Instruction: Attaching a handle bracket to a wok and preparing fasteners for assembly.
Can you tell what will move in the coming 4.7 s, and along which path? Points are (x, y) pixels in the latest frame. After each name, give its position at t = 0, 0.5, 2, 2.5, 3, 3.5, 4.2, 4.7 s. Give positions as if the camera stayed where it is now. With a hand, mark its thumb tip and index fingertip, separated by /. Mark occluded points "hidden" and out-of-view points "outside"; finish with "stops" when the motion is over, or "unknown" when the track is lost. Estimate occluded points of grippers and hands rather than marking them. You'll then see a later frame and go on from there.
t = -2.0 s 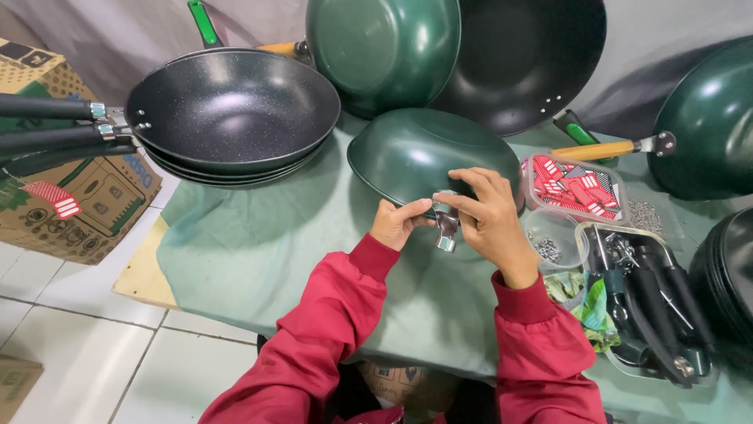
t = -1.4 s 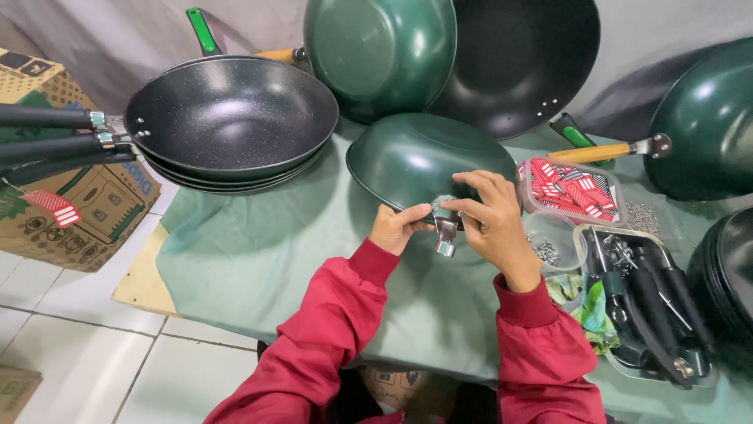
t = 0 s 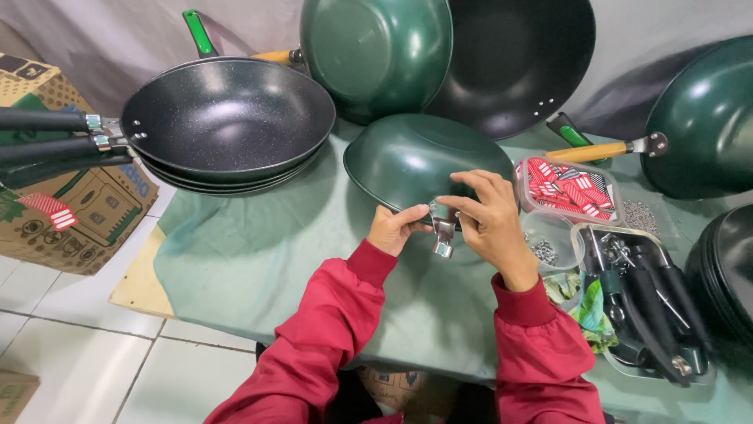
right hand: (466, 200)/(439, 203) (462, 202)/(434, 205) (436, 211)/(433, 205) stops

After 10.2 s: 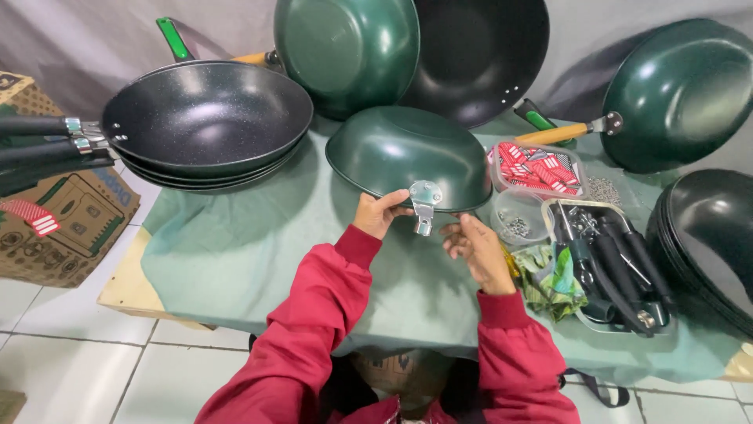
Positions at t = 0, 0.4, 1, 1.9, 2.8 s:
green wok with black interior: (408, 158) (415, 173) (439, 183) (411, 184) (409, 197)
metal handle bracket: (425, 205) (416, 227) (399, 227) (308, 151) (312, 172)
left hand: (405, 196)/(403, 183) (396, 229)/(394, 235) (342, 219)/(351, 183) (347, 228)/(345, 218) (353, 215)/(352, 228)
right hand: (462, 217)/(448, 217) (468, 214)/(458, 223) (480, 207)/(464, 222) (452, 262)/(457, 246) (489, 246)/(488, 232)

